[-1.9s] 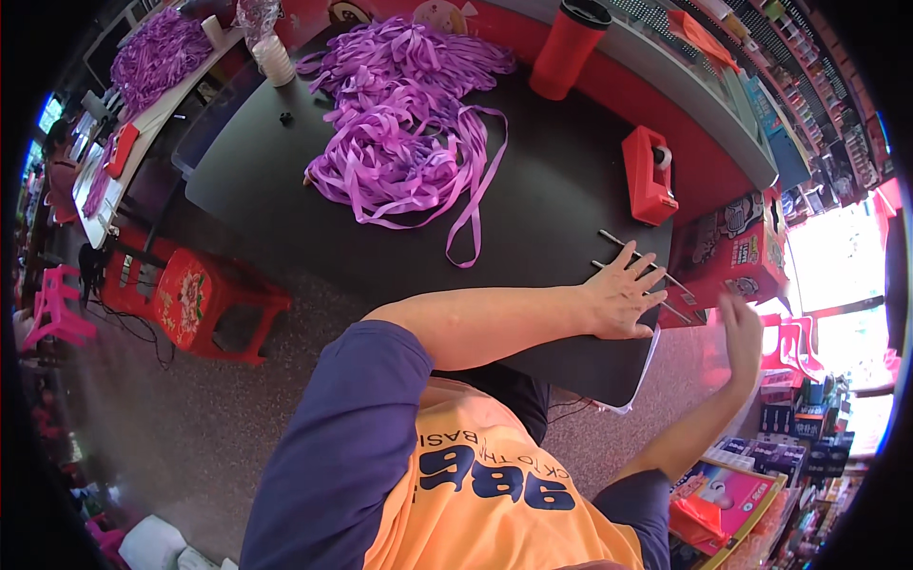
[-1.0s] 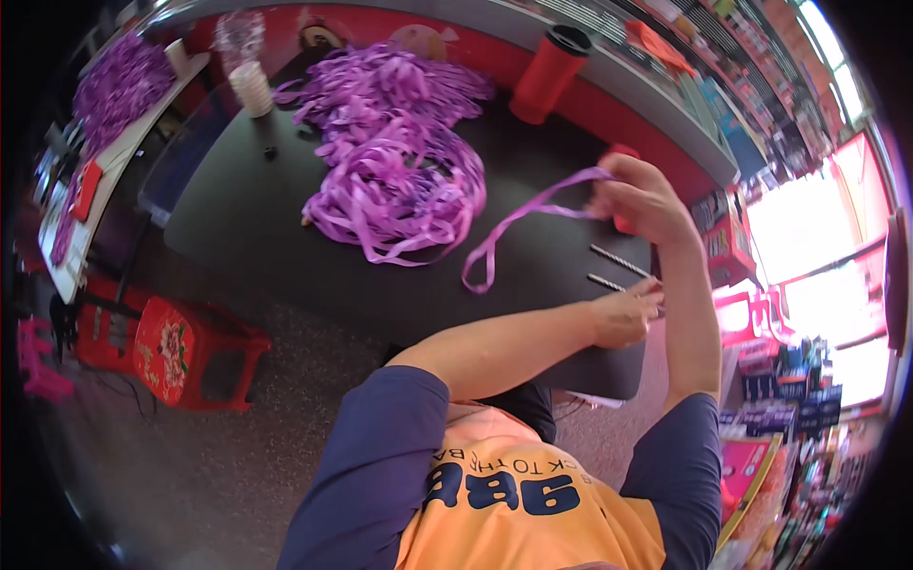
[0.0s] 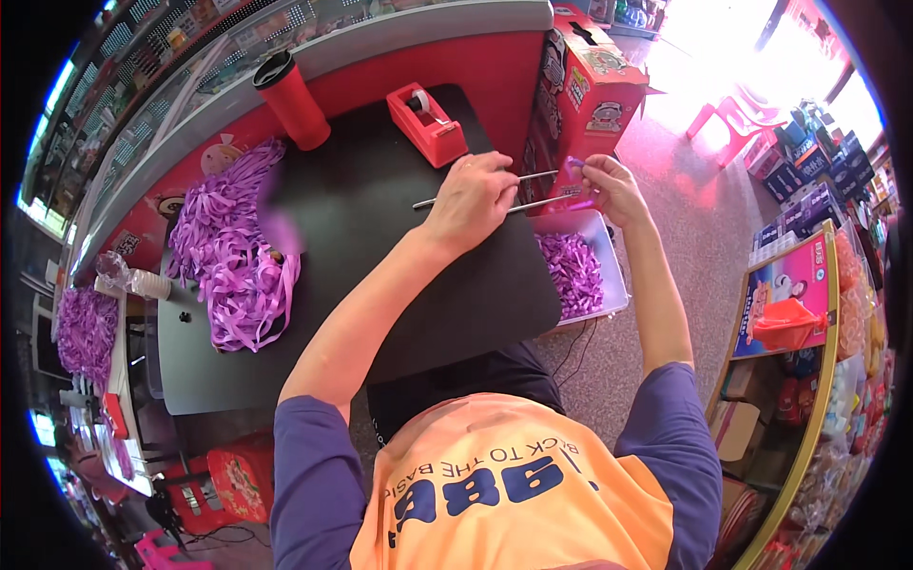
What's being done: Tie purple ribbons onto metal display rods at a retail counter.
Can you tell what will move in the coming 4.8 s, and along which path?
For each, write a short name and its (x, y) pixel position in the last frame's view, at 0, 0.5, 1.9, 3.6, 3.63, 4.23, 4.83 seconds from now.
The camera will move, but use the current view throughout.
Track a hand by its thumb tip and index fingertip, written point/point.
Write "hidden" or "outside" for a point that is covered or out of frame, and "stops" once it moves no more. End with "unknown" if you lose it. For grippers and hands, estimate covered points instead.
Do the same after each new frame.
purple ribbon: (573, 178) (561, 200) (525, 206) (511, 225) (511, 226) (556, 273) (544, 129)
left hand: (511, 190)/(514, 181) (523, 159)/(523, 152) (525, 179)/(520, 179) (521, 178)/(516, 177) (521, 178)/(516, 177) (527, 176)/(522, 178) (525, 180)/(525, 179)
right hand: (588, 168)/(587, 163) (573, 186)/(574, 181) (523, 197)/(518, 193) (513, 272)/(512, 267) (511, 277)/(509, 271) (585, 385)/(579, 373) (584, 33)/(541, 58)

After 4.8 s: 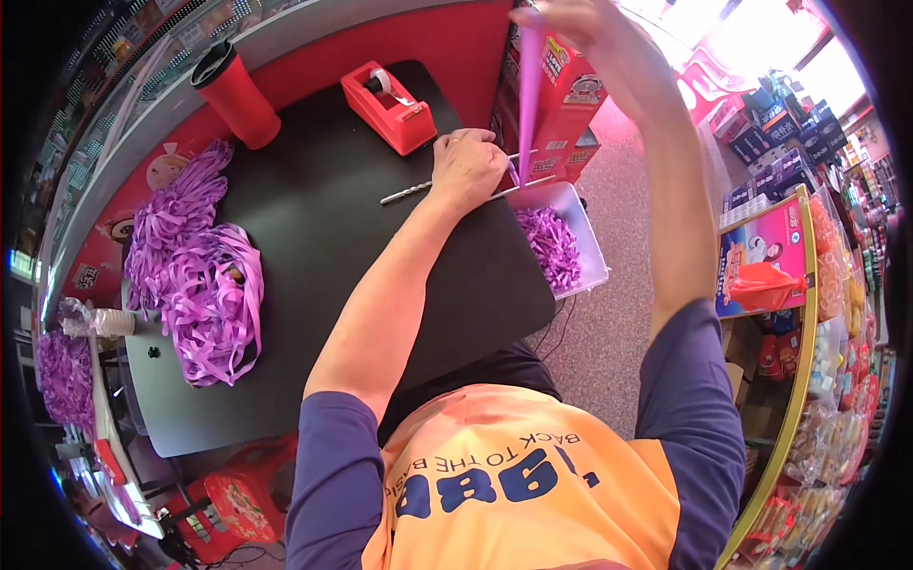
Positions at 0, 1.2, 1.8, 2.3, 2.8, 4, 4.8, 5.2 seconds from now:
purple ribbon: (528, 107) (535, 218) (531, 162) (517, 175) stops
left hand: (501, 160)/(499, 159) (498, 169)/(503, 157) (500, 169)/(498, 159) (500, 170)/(497, 160) (499, 164)/(495, 157) (513, 165)/(531, 178) (525, 170)/(548, 163) (527, 169)/(559, 167)
right hand: (583, 1)/(527, 27) (598, 277)/(562, 282) (602, 106)/(539, 117) (517, 132)/(495, 156) (549, 184)/(523, 197) (494, 76)/(481, 77) (424, 85)/(434, 93) (433, 105)/(439, 111)

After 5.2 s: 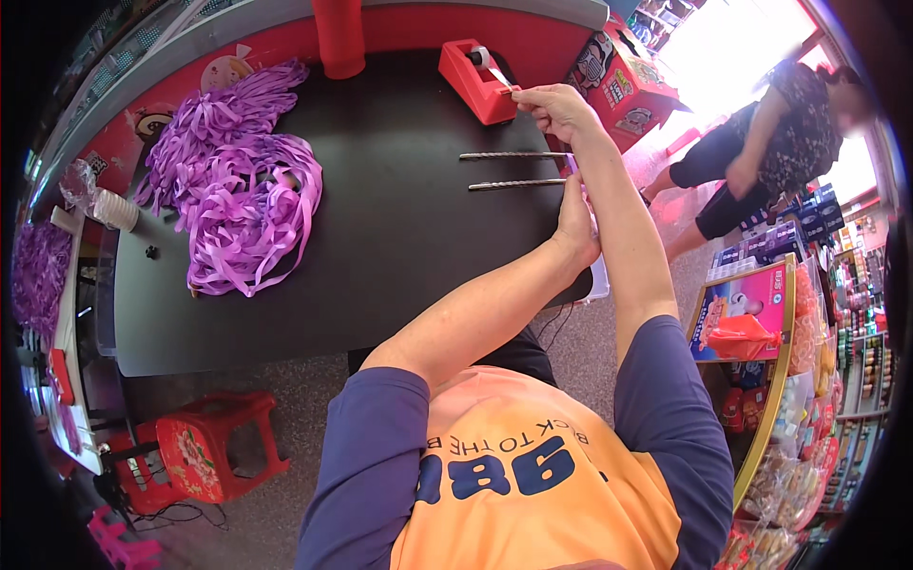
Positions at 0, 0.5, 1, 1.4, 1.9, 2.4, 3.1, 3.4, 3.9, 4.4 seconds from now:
left hand: (584, 168)/(610, 173) (594, 178)/(592, 180) (610, 197)/(590, 183) (615, 194)/(594, 180) (611, 197)/(590, 180) (614, 201)/(581, 177) (618, 209)/(587, 181) (618, 205)/(583, 175) (609, 216)/(589, 181) (608, 216)/(587, 181)
right hand: (515, 93)/(517, 100) (599, 118)/(581, 132) (627, 196)/(611, 200) (627, 186)/(614, 192) (614, 207)/(611, 201) (602, 170)/(596, 169) (570, 164)/(574, 166) (567, 177)/(575, 169) (578, 167)/(564, 163) (568, 175)/(553, 171)

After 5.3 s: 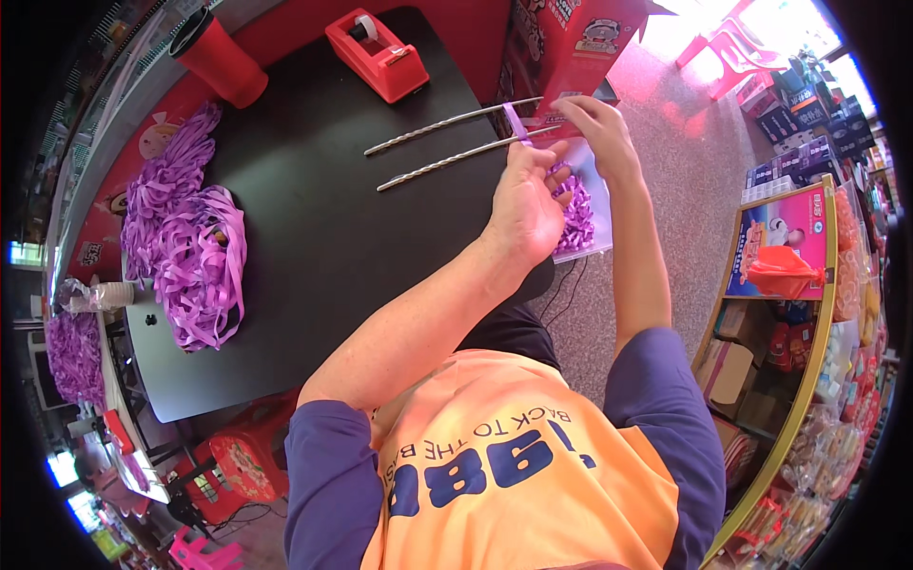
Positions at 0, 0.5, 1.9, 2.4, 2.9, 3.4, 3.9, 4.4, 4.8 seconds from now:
left hand: (546, 151)/(547, 133) (504, 134)/(544, 126) (503, 128)/(526, 128) (504, 130)/(533, 127) (503, 133)/(535, 125) (570, 191)/(526, 133) (579, 194)/(533, 123) (578, 190)/(537, 125) (577, 178)/(559, 124)
right hand: (557, 106)/(551, 107) (530, 155)/(535, 141) (565, 115)/(561, 113) (532, 115)/(530, 122) (507, 124)/(495, 132) (546, 95)/(546, 92) (522, 119)/(532, 118) (531, 120)/(536, 121) (530, 106)/(525, 121)

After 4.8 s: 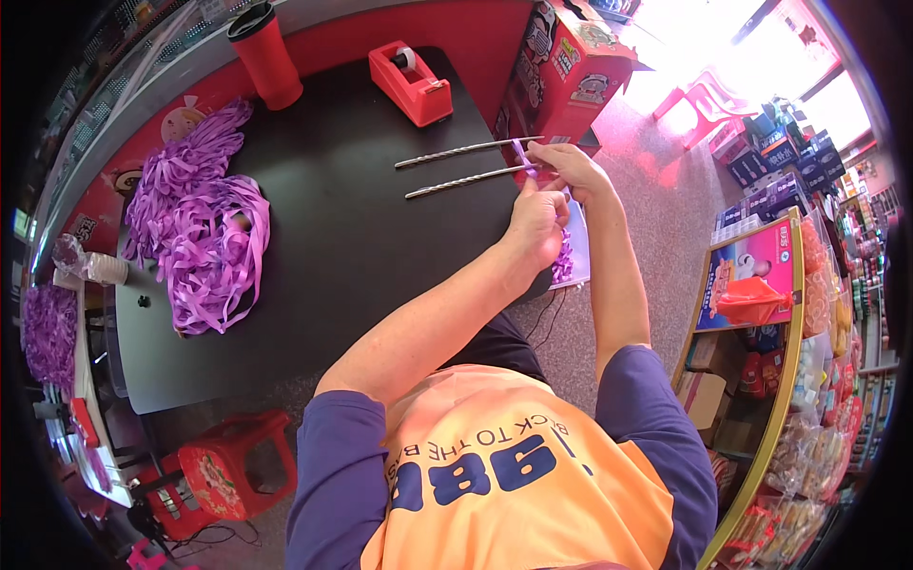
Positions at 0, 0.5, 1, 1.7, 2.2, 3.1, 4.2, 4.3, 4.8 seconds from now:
purple ribbon: hidden hidden hidden hidden hidden (256, 184) (218, 227) (204, 229) (372, 375)
left hand: (570, 203)/(555, 159) (491, 191)/(500, 159) (493, 207)/(491, 159) (505, 196)/(493, 158) (512, 192)/(518, 158) (496, 185)/(514, 157) (500, 176)/(500, 167) (497, 176)/(498, 166) (499, 185)/(486, 185)
right hand: (531, 144)/(523, 158) (524, 130)/(530, 130) (523, 157)/(525, 160) (510, 95)/(503, 90) (239, 260)/(224, 258) (221, 145)/(218, 136) (199, 234)/(217, 219) (188, 234)/(205, 221) (634, 315)/(623, 356)

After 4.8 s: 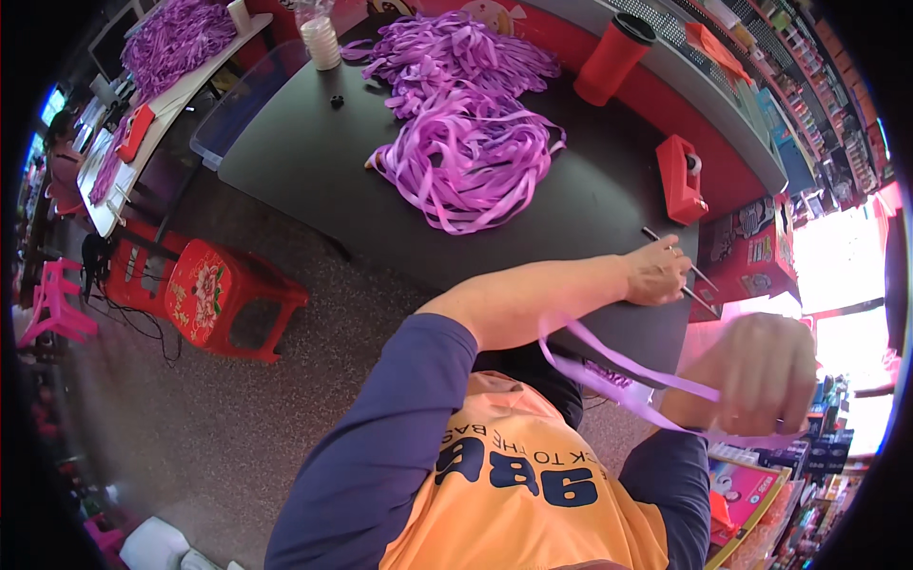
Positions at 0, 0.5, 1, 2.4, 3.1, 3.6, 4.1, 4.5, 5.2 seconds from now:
purple ribbon: (613, 363) (745, 375) (727, 332) (681, 285) (643, 287) (643, 295) (668, 348) (716, 351) (687, 258)
left hand: (678, 297)/(668, 289) (718, 315)/(720, 311) (747, 329)/(736, 332) (696, 271)/(692, 265) (694, 267)/(690, 262) (695, 269)/(691, 262) (695, 271)/(691, 263) (696, 273)/(692, 268) (685, 277)/(689, 270)
right hand: (809, 400)/(789, 419) (757, 353)/(748, 355) (737, 347)/(728, 345) (684, 281)/(691, 268) (607, 313)/(604, 310) (592, 333)/(597, 328) (628, 438)/(627, 430) (757, 426)/(742, 401) (715, 205)/(689, 198)

